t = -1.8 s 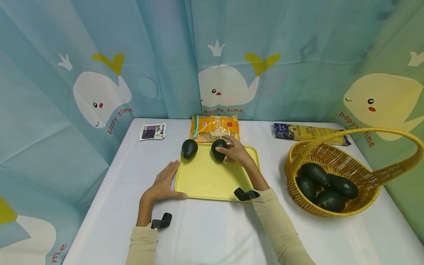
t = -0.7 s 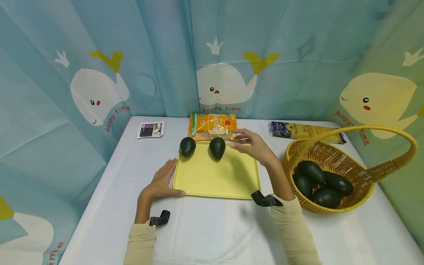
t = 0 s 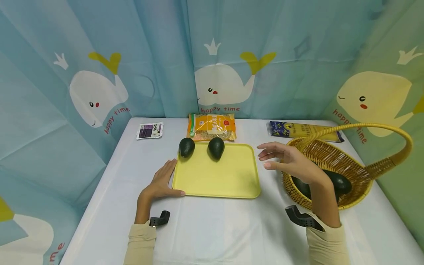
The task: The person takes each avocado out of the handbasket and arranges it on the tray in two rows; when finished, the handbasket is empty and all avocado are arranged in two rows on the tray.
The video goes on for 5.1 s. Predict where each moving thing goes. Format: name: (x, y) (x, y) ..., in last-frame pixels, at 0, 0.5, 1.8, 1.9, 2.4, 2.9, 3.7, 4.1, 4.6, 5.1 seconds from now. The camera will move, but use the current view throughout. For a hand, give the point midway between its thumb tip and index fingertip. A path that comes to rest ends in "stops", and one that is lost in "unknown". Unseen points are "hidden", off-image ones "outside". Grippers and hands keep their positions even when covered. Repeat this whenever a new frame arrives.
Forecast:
right hand: (270, 157) (308, 168) (317, 160) (316, 161) (313, 163) (313, 163) (314, 160) (316, 158) (319, 156) (323, 157)

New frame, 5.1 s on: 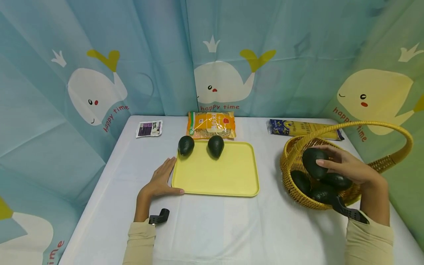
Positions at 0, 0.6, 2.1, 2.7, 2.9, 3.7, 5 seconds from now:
dark green avocado: (315, 163) (313, 169) (269, 176) (249, 165) (246, 161) (243, 151) (245, 147)
right hand: (322, 155) (322, 162) (275, 169) (254, 159) (252, 155) (249, 144) (251, 140)

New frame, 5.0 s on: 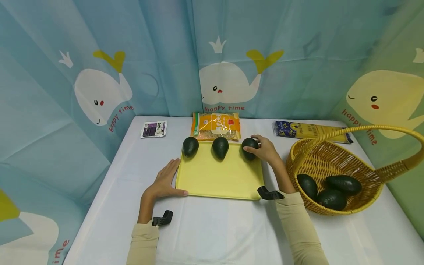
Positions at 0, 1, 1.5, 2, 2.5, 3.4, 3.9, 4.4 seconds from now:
right hand: (256, 141) (258, 142) (259, 141) (262, 140) (263, 142) (302, 178) (326, 173) (318, 171)

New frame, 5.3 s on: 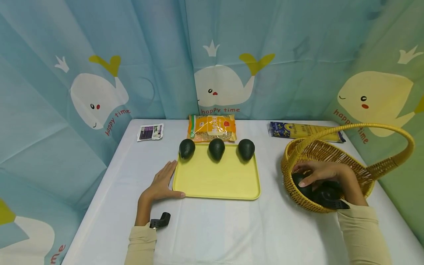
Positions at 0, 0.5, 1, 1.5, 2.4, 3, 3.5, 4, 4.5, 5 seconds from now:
dark green avocado: (302, 184) (302, 183) (302, 182) (303, 178) (305, 166) (312, 157) (316, 156) (319, 156) (317, 163) (316, 170)
right hand: (305, 178) (305, 179) (306, 177) (307, 174) (311, 160) (321, 149) (325, 145) (326, 149) (327, 158) (326, 164)

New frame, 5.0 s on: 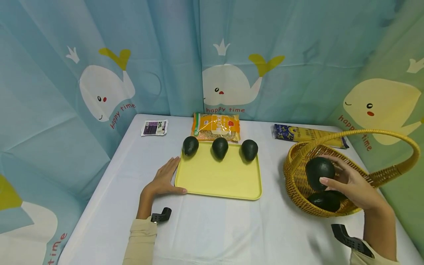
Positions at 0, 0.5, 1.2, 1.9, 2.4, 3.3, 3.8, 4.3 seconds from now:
dark green avocado: (320, 173) (319, 180) (294, 189) (250, 181) (225, 178) (196, 177) (187, 174) (183, 173)
right hand: (330, 168) (328, 174) (302, 182) (258, 176) (232, 173) (201, 172) (193, 168) (192, 167)

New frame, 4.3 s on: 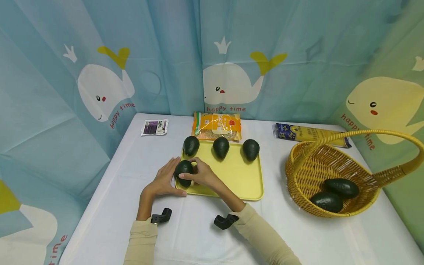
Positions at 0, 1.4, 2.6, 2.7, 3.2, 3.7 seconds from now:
right hand: (192, 168) (194, 168) (204, 167) (207, 167) (242, 177) (283, 185)

